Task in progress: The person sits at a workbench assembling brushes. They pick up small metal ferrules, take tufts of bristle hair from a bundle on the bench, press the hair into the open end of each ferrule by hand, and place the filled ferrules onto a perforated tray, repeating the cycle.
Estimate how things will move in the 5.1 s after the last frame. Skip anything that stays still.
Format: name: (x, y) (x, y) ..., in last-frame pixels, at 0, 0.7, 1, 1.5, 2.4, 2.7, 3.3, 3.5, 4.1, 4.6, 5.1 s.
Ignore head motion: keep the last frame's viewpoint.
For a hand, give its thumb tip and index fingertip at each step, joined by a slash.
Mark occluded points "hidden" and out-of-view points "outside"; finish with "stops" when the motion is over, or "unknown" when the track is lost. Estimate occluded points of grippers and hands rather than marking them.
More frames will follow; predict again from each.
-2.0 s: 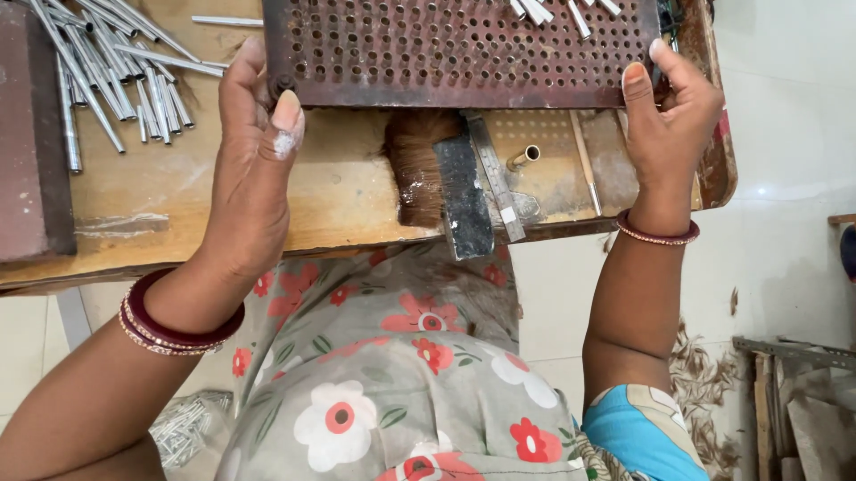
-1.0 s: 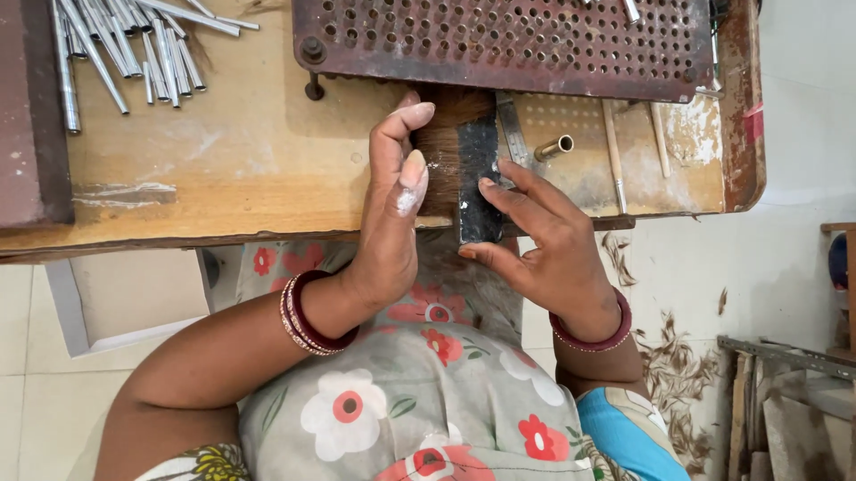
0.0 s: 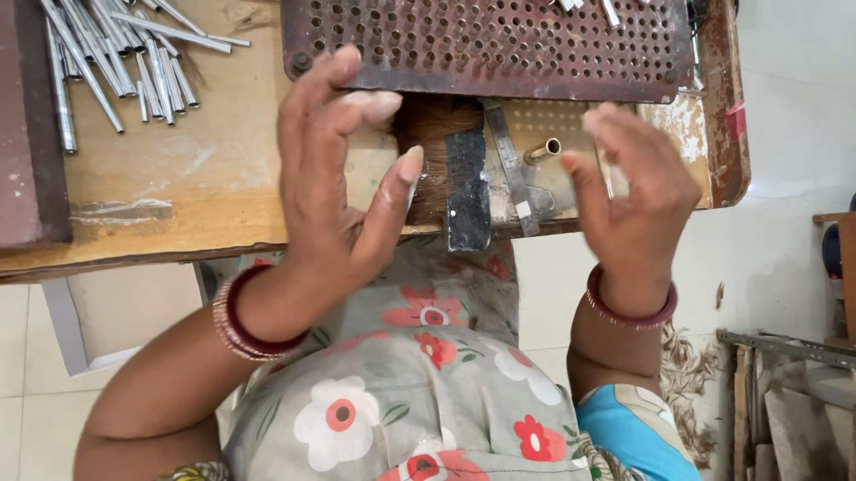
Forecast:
perforated maroon metal tray: (488, 43) (493, 16) (462, 40) stops
flat black plate: (467, 187) (467, 187) (467, 187) (461, 173) (455, 161) stops
bundle of brown bristle hair: (425, 158) (425, 158) (425, 158) (418, 158) (417, 156) (410, 139) stops
small tuft of brown bristles: hidden hidden hidden hidden hidden hidden hidden hidden (470, 229) (565, 158) (557, 162)
left hand: (386, 148)/(363, 83) (333, 59)/(335, 44) (395, 160)/(382, 100) (374, 182)/(387, 104) (345, 194)/(391, 124) (340, 180)/(320, 108) (411, 224)/(401, 200) (413, 214)/(404, 207) (461, 229)/(448, 234) (518, 174)/(507, 114) (518, 165)/(568, 91)
right hand: (555, 160)/(577, 127) (590, 82)/(604, 59) (477, 251)/(496, 192) (448, 265)/(464, 217) (465, 228)/(489, 199) (449, 219)/(455, 210) (429, 204)/(441, 203) (434, 201)/(445, 199) (469, 242)/(485, 217) (581, 159)/(578, 156) (558, 147)/(560, 149)

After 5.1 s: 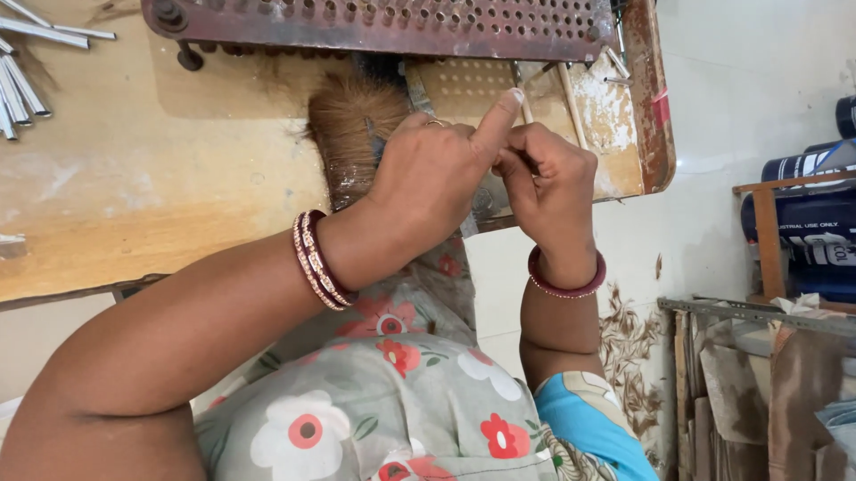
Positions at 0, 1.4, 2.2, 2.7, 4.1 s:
left hand: (463, 166)/(504, 91) outside unknown
right hand: (500, 147)/(501, 148) (455, 157)/(475, 134) (453, 152)/(477, 143) (456, 155)/(481, 150) (458, 153)/(485, 146)

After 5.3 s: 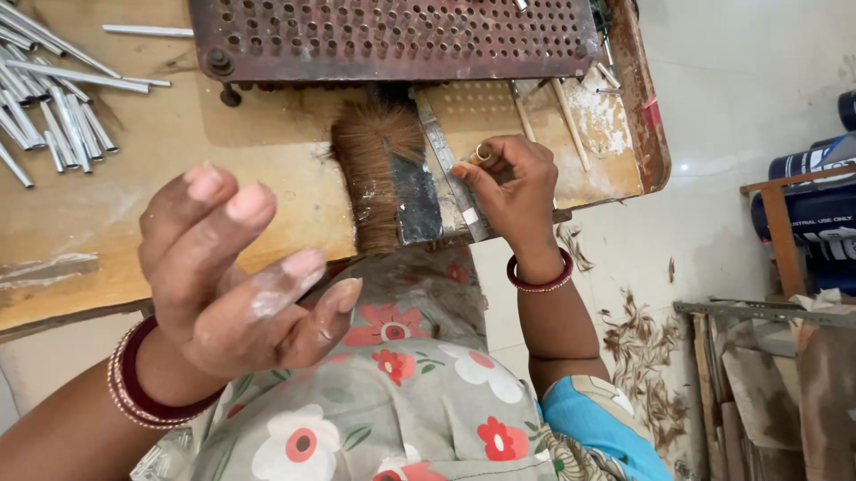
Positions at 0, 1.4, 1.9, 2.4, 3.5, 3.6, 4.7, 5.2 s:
small brass cylinder: (480, 155) (460, 165) stops
small tuft of brown bristles: hidden (457, 235) (462, 229) (490, 217) (497, 234) (498, 236) (444, 253) (436, 254)
short silver ferrule: hidden hidden hidden hidden (138, 136) (138, 136) (408, 267) (408, 260)
left hand: (343, 281)/(296, 259) (431, 229)/(426, 238) (301, 140)/(284, 143) outside (81, 87)/(91, 73) (75, 71)/(93, 49) (374, 270)/(382, 247) (373, 267)/(384, 242)
right hand: (457, 164)/(483, 161) (449, 255)/(455, 216) (479, 237)/(487, 215) (501, 226)/(508, 208) (476, 238)/(484, 218) (476, 237)/(483, 221) (466, 254)/(455, 239) (452, 255)/(445, 240)

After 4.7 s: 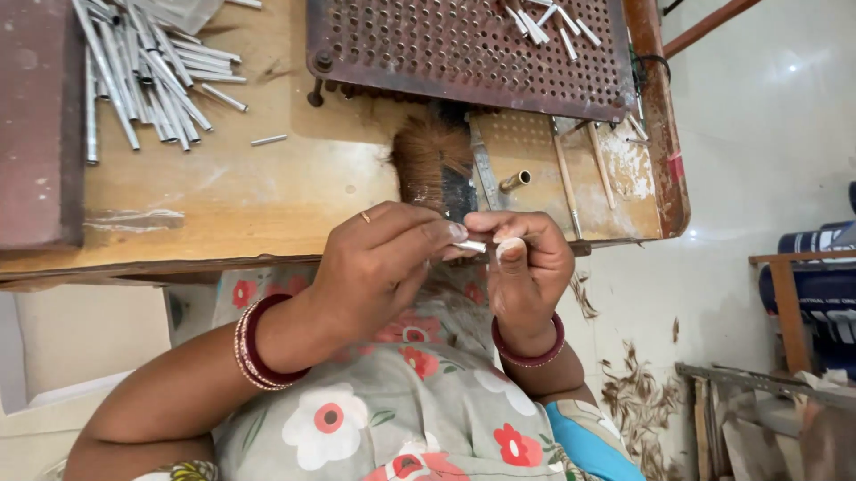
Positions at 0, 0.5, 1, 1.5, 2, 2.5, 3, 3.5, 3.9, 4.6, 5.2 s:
small tuft of brown bristles: (492, 244) (485, 245) (486, 247) (486, 249) (480, 258) hidden hidden hidden hidden hidden hidden
short silver ferrule: (468, 246) (467, 241) (466, 249) (455, 246) (456, 254) (462, 253) (469, 251) (591, 246) (475, 200) (383, 153) (394, 172)
thin wooden stick: (566, 180) (566, 180) (566, 180) (566, 180) (566, 180) (566, 180) (566, 180) (566, 180) (566, 180) (580, 164) (458, 223)
left hand: (429, 250)/(443, 228) (426, 249)/(444, 225) (432, 254)/(445, 231) (437, 253)/(439, 233) (437, 266)/(442, 243) (420, 264)/(440, 242) (429, 265)/(448, 244) (418, 275)/(436, 256) (398, 194)/(403, 175) (391, 171)/(398, 164) (398, 188)/(407, 175)
right hand: (515, 246)/(503, 234) (502, 246)/(493, 234) (466, 263)/(482, 243) (496, 309)/(505, 224) (478, 292)/(491, 234) (466, 253)/(467, 239) (468, 250)/(468, 237) (580, 248)/(569, 241) (480, 226)/(485, 206) (586, 190)/(599, 190) (491, 248)/(501, 240)

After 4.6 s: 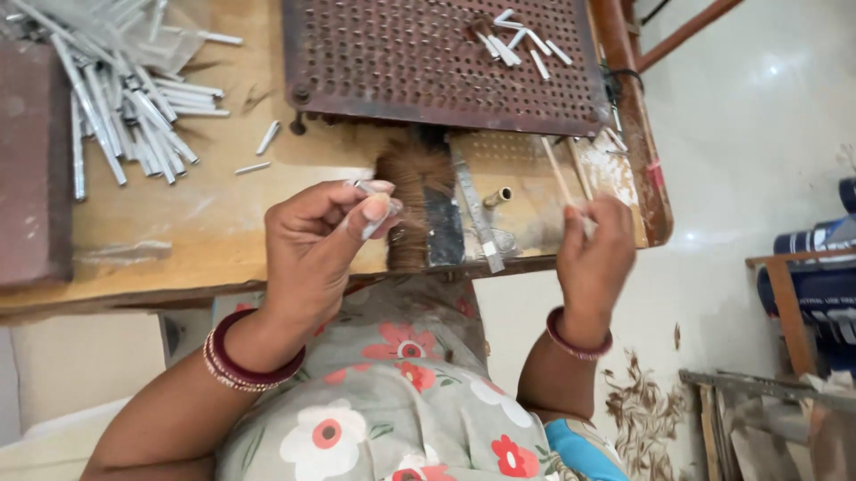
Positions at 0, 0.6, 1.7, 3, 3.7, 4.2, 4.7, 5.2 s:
small tuft of brown bristles: hidden hidden hidden (496, 259) (492, 269) (477, 224) hidden hidden
short silver ferrule: (364, 188) (378, 205) (448, 287) (503, 278) (497, 294) hidden hidden hidden
thin wooden stick: (562, 184) (443, 249) (557, 178) stops
left hand: (374, 204)/(381, 196) (382, 219)/(390, 206) (424, 268)/(427, 265) (449, 338)/(450, 307) (479, 302)/(485, 289) (444, 258)/(439, 232) (391, 259)/(372, 186) (427, 287)/(388, 204)
right hand: (570, 209)/(582, 209) (477, 271)/(485, 264) (454, 302)/(465, 281) (507, 285)/(511, 279) (501, 303)/(524, 299) (493, 235)/(495, 230) (484, 207)/(496, 188) (436, 265)/(449, 248)

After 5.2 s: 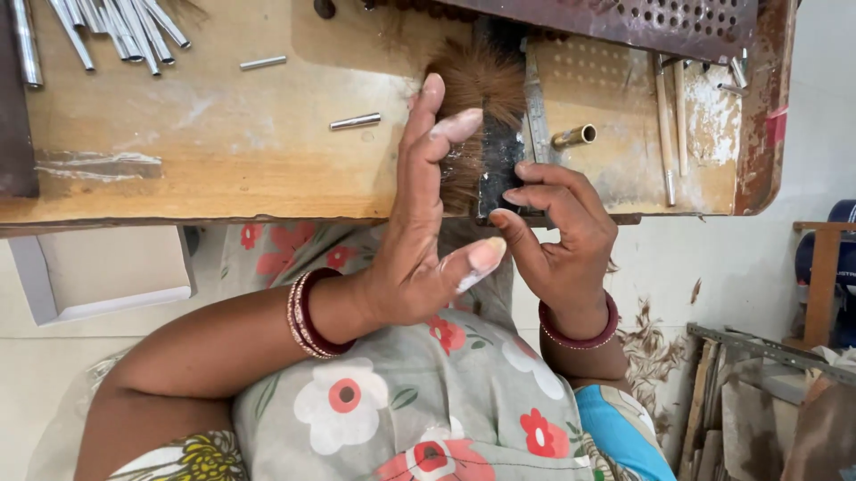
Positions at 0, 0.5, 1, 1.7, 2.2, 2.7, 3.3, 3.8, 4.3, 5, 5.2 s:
small brass cylinder: (572, 136) (572, 136) (572, 136) (572, 136) (572, 136) (572, 136) (572, 136) (593, 141) (603, 139) (617, 137) (614, 138)
small tuft of brown bristles: hidden hidden hidden (522, 223) (616, 158) (603, 155) hidden hidden hidden hidden hidden
left hand: (495, 246)/(460, 128) (416, 170)/(409, 115) (450, 187)/(433, 182) (511, 227)/(497, 222) (566, 168)/(567, 94) (566, 154)/(630, 77) (501, 180)/(523, 55) (472, 191)/(490, 66) (473, 102)/(443, 108) (464, 122)/(448, 96) (469, 128)/(453, 102)
right hand: (494, 211)/(515, 193) (458, 186)/(466, 181) (471, 181)/(483, 182) (515, 234)/(539, 211) (641, 163)/(633, 156) (598, 144)/(598, 143) (561, 184)/(625, 113) (583, 144)/(607, 134) (581, 138)/(608, 135) (587, 136)/(605, 134) (591, 136)/(610, 135)

